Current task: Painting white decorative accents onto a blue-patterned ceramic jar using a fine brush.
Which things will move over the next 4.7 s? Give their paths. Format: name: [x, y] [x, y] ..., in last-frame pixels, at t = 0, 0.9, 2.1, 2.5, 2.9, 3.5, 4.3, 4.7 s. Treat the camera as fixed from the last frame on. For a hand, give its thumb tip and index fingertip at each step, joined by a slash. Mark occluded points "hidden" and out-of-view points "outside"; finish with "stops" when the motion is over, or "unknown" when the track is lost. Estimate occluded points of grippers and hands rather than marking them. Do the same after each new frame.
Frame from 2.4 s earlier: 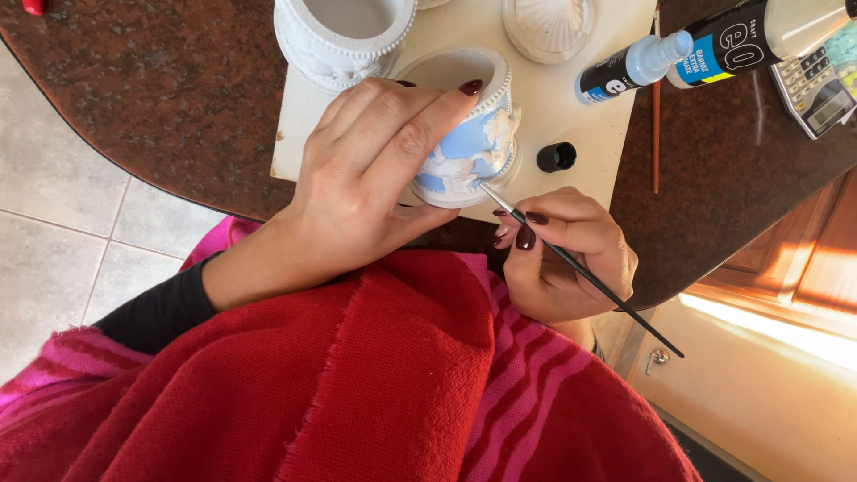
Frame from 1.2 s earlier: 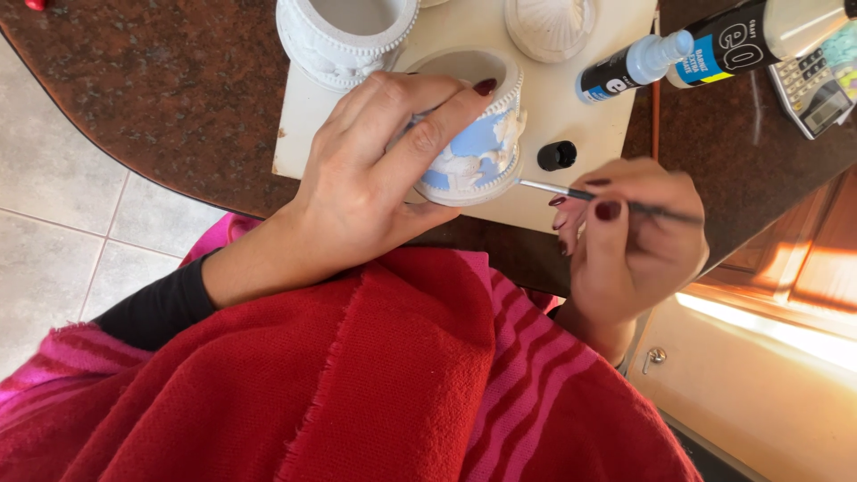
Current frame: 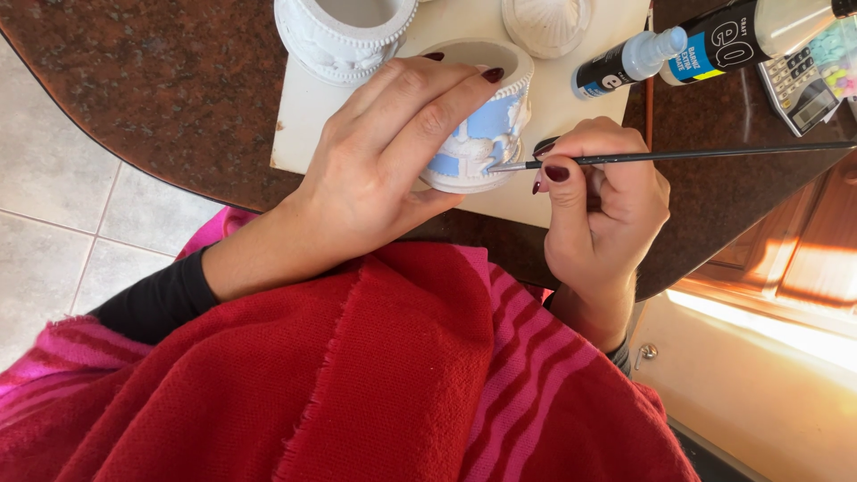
fine black-handled paintbrush: [669, 155] [675, 175] [672, 174] [690, 157] [670, 158] [665, 167] [603, 211] [625, 236]
right hand: [550, 149]/[558, 160] [553, 157]/[561, 164] [573, 158]/[578, 161] [599, 153]/[600, 149] [538, 153]/[545, 154] [534, 153]/[540, 155] [580, 195]/[592, 189] [558, 196]/[576, 190]

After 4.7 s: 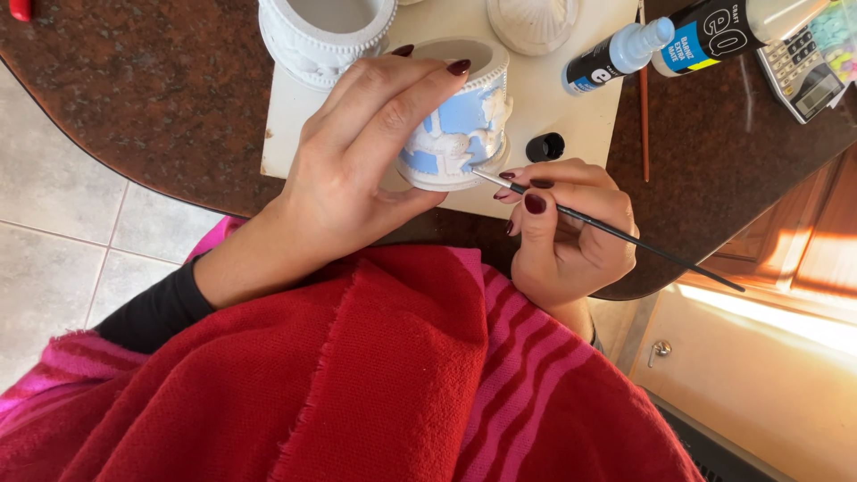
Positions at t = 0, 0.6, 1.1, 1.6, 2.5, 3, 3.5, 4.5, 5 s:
fine black-handled paintbrush: [607, 229] [613, 220] [646, 211] [611, 242] [573, 249] [574, 249] [588, 210] [573, 240] [573, 240]
left hand: [446, 176]/[449, 85] [442, 180]/[454, 77] [441, 180]/[453, 80] [437, 192]/[450, 96] [455, 189]/[454, 97] stops
right hand: [538, 191]/[556, 185] [548, 184]/[564, 178] [596, 172]/[599, 177] [566, 198]/[580, 192] [522, 196]/[541, 198] [521, 194]/[542, 196] [578, 195]/[572, 199] [531, 203]/[542, 194] [528, 202]/[539, 193]

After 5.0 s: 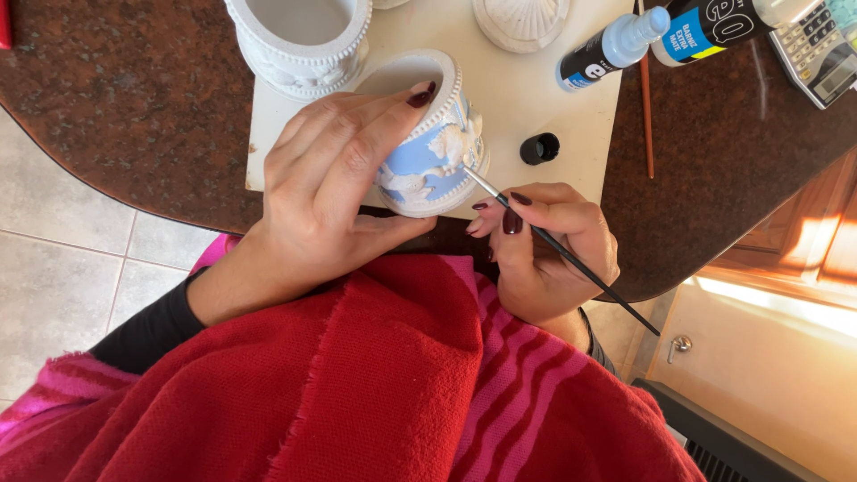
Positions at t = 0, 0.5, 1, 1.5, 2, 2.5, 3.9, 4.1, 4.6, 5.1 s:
blue and white ceramic jar: [424, 138] [425, 137] [426, 136] [425, 135] [416, 127] [412, 117] [429, 104] stops
fine black-handled paintbrush: [561, 250] [562, 253] [557, 259] [574, 245] [563, 246] [558, 195] [522, 236] stops
left hand: [436, 200]/[417, 100] [434, 203]/[416, 98] [434, 200]/[417, 100] [435, 201]/[416, 98] [421, 190]/[399, 88] [412, 181]/[397, 61] [422, 164]/[419, 61] stops
right hand: [514, 211]/[525, 203] [513, 212]/[525, 206] [509, 212]/[520, 210] [533, 205]/[546, 198] [508, 193]/[520, 191] [535, 173]/[542, 158] [489, 183]/[494, 187] stops

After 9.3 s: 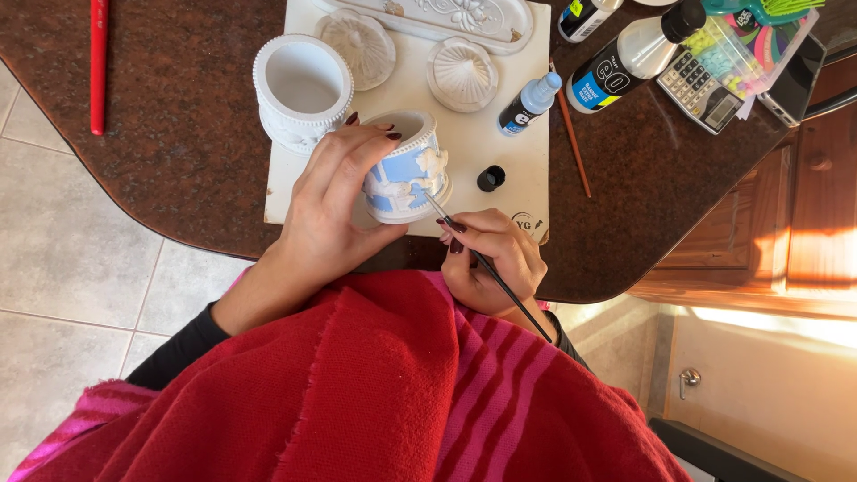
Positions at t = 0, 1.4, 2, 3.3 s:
fine black-handled paintbrush: [487, 266] [508, 250] [552, 216] [520, 255]
right hand: [462, 225]/[461, 227] [481, 220]/[480, 218] [538, 200]/[543, 188] [495, 232]/[502, 228]

